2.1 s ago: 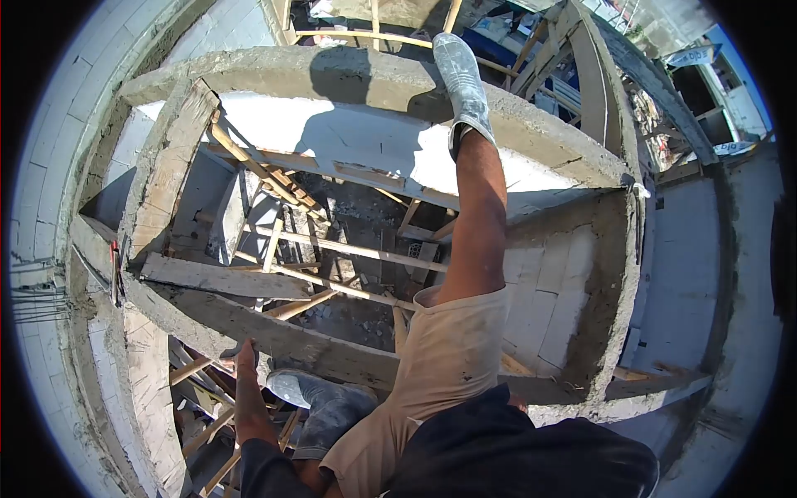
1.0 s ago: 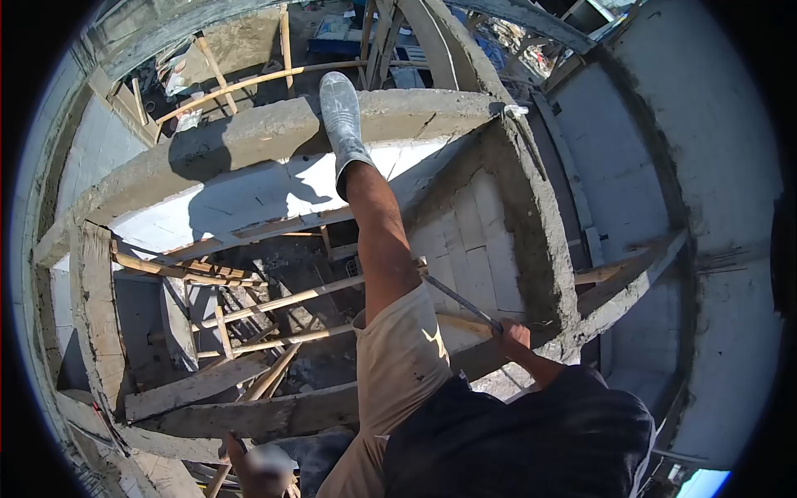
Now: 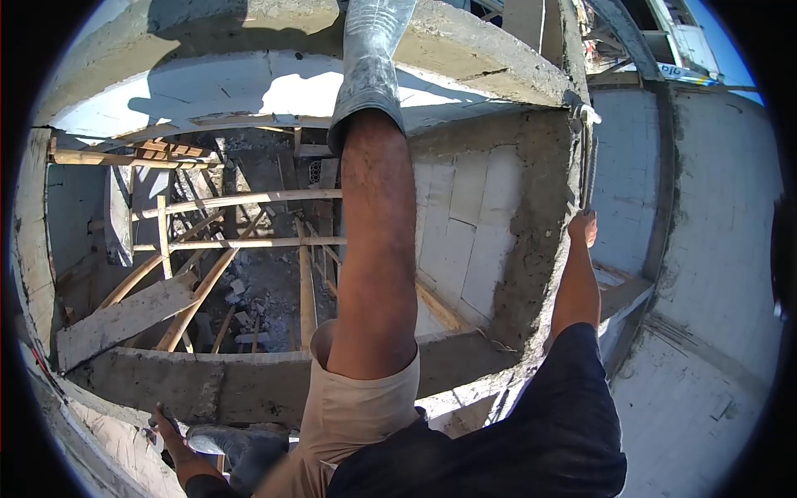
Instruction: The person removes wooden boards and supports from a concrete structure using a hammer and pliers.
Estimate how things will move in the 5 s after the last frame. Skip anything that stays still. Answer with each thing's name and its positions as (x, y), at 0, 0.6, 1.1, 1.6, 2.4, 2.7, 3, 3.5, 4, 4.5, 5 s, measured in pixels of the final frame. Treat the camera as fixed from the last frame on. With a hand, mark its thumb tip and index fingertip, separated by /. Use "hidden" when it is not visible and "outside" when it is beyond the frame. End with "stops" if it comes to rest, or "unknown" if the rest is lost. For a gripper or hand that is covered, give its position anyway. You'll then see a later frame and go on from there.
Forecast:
claw hammer with thin metal handle: (587, 162) (588, 150) (583, 146) (583, 142) outside hidden (60, 218) hidden hidden hidden hidden
rebar pry bar: (593, 168) hidden hidden hidden hidden hidden (58, 211) hidden hidden hidden hidden
left hand: (154, 400)/(162, 396) (161, 408)/(158, 423) (161, 404)/(157, 424) (164, 404)/(157, 426) (156, 398)/(161, 429) (85, 389)/(94, 418) (83, 379)/(89, 408) stops
right hand: (579, 211)/(587, 213) (586, 190)/(593, 193) (574, 177)/(589, 189) (578, 166)/(579, 171) (415, 4)/outside (112, 155)/(104, 152) (105, 256)/(98, 245) unknown

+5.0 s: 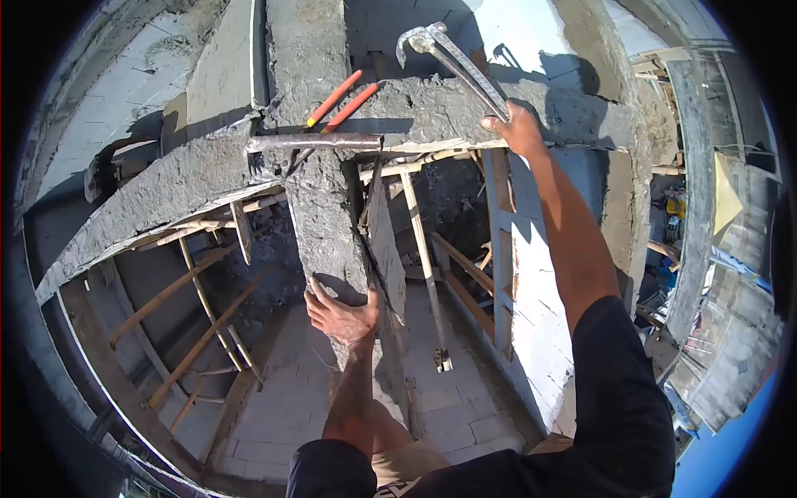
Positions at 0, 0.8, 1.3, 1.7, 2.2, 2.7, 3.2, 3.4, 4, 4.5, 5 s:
claw hammer with thin metal handle: (451, 68) (450, 67) (452, 69) (454, 71) (459, 77) outside outside outside outside outside outside
rebar pry bar: (471, 71) (464, 70) (467, 72) (469, 76) (488, 74) outside outside outside outside outside outside
left hand: (368, 287)/(310, 282) (369, 285)/(310, 278) (228, 123)/(222, 129) (231, 117)/(221, 126) (229, 118)/(218, 126) (231, 118)/(218, 127) (229, 118)/(218, 132) (229, 118)/(220, 136) (226, 123)/(219, 139) (222, 130)/(215, 144) (218, 109)/(209, 129)
right hand: (483, 121)/(500, 109) (484, 121)/(502, 115) (485, 125)/(506, 119) (487, 124)/(508, 115) (486, 123)/(498, 120) outside outside outside outside outside outside

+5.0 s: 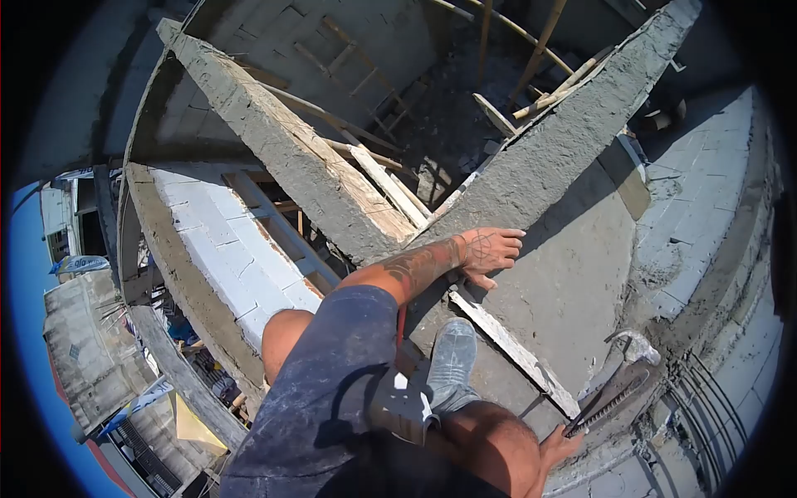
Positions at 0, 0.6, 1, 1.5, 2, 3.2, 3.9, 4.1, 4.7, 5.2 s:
claw hammer with thin metal handle: (610, 383) (553, 165) (549, 167) (554, 177) (546, 176) stops
rebar pry bar: (613, 402) (568, 179) (559, 177) (586, 185) (422, 231) (462, 223) (508, 189) (504, 196) stops
hammer with thick rusty pipe handle: (396, 291) (396, 291) (396, 291) (396, 291) (396, 291) (396, 291) (403, 289) (415, 289) (449, 265) (441, 274)
red-handled pliers: (399, 311) (399, 311) (399, 311) (399, 311) (399, 311) (399, 311) (399, 311) (399, 311) (398, 314) (351, 308)
left hand: (493, 287)/(502, 262) (299, 269)/(289, 249) (314, 286)/(307, 272) (355, 262)/(331, 239) (352, 263)/(335, 244) (330, 247)/(319, 240) (380, 311)/(380, 301) (384, 320)/(387, 303) (408, 284)/(395, 266) (343, 274)/(336, 259)
right hand: (562, 419)/(578, 416) (526, 212)/(534, 215) (524, 215)/(534, 229) (557, 225)/(560, 241) (419, 287)/(441, 296) (439, 285)/(453, 282) (460, 230)/(489, 230) (407, 281)/(437, 293) (439, 263)/(462, 259) (338, 304)/(357, 285)

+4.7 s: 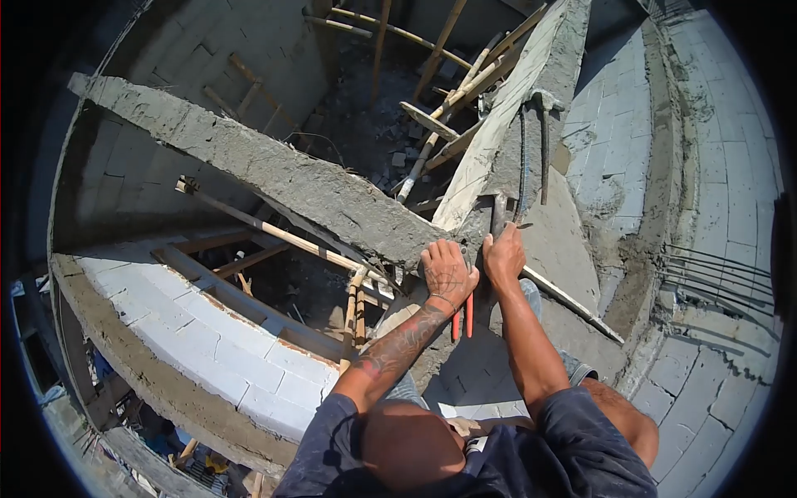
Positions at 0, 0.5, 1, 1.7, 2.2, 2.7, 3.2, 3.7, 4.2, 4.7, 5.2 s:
red-handled pliers: (463, 305) (427, 315) (391, 323) (390, 312) (389, 314) (404, 319) (384, 313) (377, 311) (385, 312) (403, 316) (387, 314)
cement-stained wooden board: (324, 237) (324, 237) (317, 236) (312, 233) (315, 235) (303, 259) (290, 273) (291, 271) (281, 260) (291, 225) (286, 237)
left hand: (472, 267)/(455, 254) (426, 274)/(401, 266) (353, 270)/(343, 261) (331, 252)/(323, 225) (333, 255)/(322, 254) (334, 268)/(329, 262) (332, 277)/(334, 272) (331, 277)/(333, 273) (333, 266)/(336, 262) (340, 256)/(342, 254) (337, 263)/(339, 260)
right hand: (490, 237)/(507, 227) (432, 308)/(437, 283) (392, 341)/(387, 328) (399, 338)/(393, 327) (390, 334)/(390, 326) (405, 347)/(401, 333) (368, 340)/(374, 330) (364, 333)/(374, 325) (382, 312)/(374, 332) (403, 323)/(403, 337) (380, 326)/(372, 334)

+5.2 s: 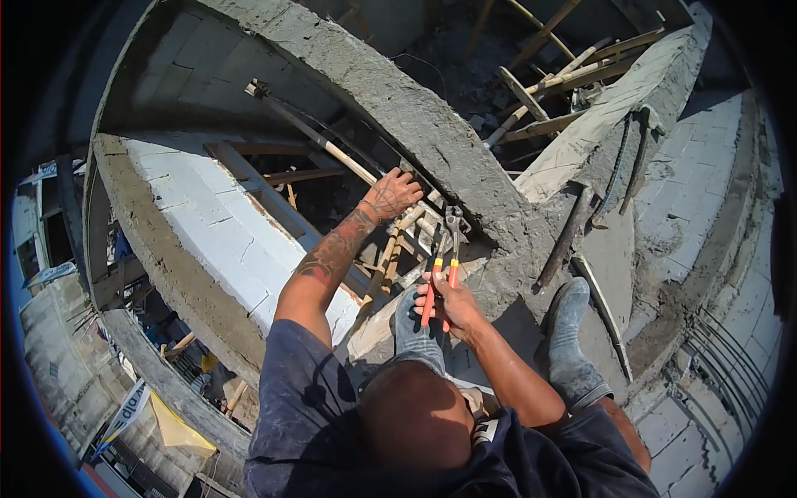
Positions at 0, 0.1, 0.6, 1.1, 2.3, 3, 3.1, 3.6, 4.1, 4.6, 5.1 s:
red-handled pliers: (446, 264) (441, 264) (445, 260) (454, 267) (433, 256) (447, 260) (444, 258) (465, 268) (474, 295) (504, 258) (524, 233)
cement-stained wooden board: (361, 156) (363, 158) (383, 161) (380, 156) (367, 171) (364, 168) (365, 168) (373, 172) (382, 176) (380, 239) (307, 236)
left hand: (409, 197)/(413, 194) (410, 197)/(412, 195) (408, 196)/(411, 193) (411, 191)/(415, 189) (401, 198)/(405, 196) (403, 197)/(405, 196) (404, 195)/(406, 194) (414, 192)/(416, 190) (396, 208)/(399, 206) (350, 254)/(356, 243) (300, 270)/(300, 281)
right hand: (438, 273)/(425, 279) (433, 271)/(421, 277) (444, 256)/(426, 283) (450, 270)/(442, 292) (421, 257)/(411, 273) (424, 264)/(435, 286) (432, 258)/(432, 283) (463, 281)/(466, 297) (486, 319)/(494, 315) (502, 281)/(504, 280) (514, 260)/(515, 264)

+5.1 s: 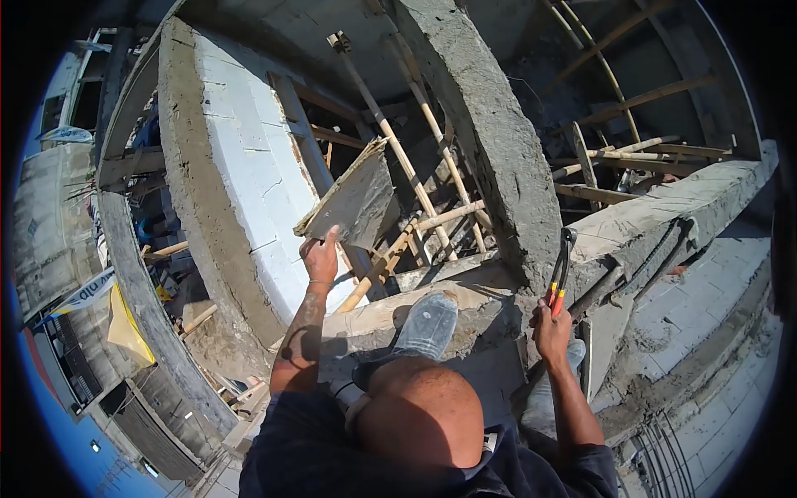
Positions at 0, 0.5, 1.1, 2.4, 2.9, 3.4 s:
red-handled pliers: (558, 284) (544, 283) (551, 292) (552, 285) (627, 300) (610, 284)
cement-stained wooden board: (355, 202) (356, 201) (394, 182) hidden hidden hidden
left hand: (336, 232)/(328, 242) (356, 240)/(348, 239) (392, 198)/(387, 215) (415, 246)/(409, 259) (491, 202)/(469, 167) (517, 202)/(501, 144)
right hand: (541, 304)/(539, 307) (529, 297)/(525, 304) (536, 302)/(530, 312) (539, 293)/(532, 303) (606, 297)/(607, 309) (589, 292)/(604, 301)

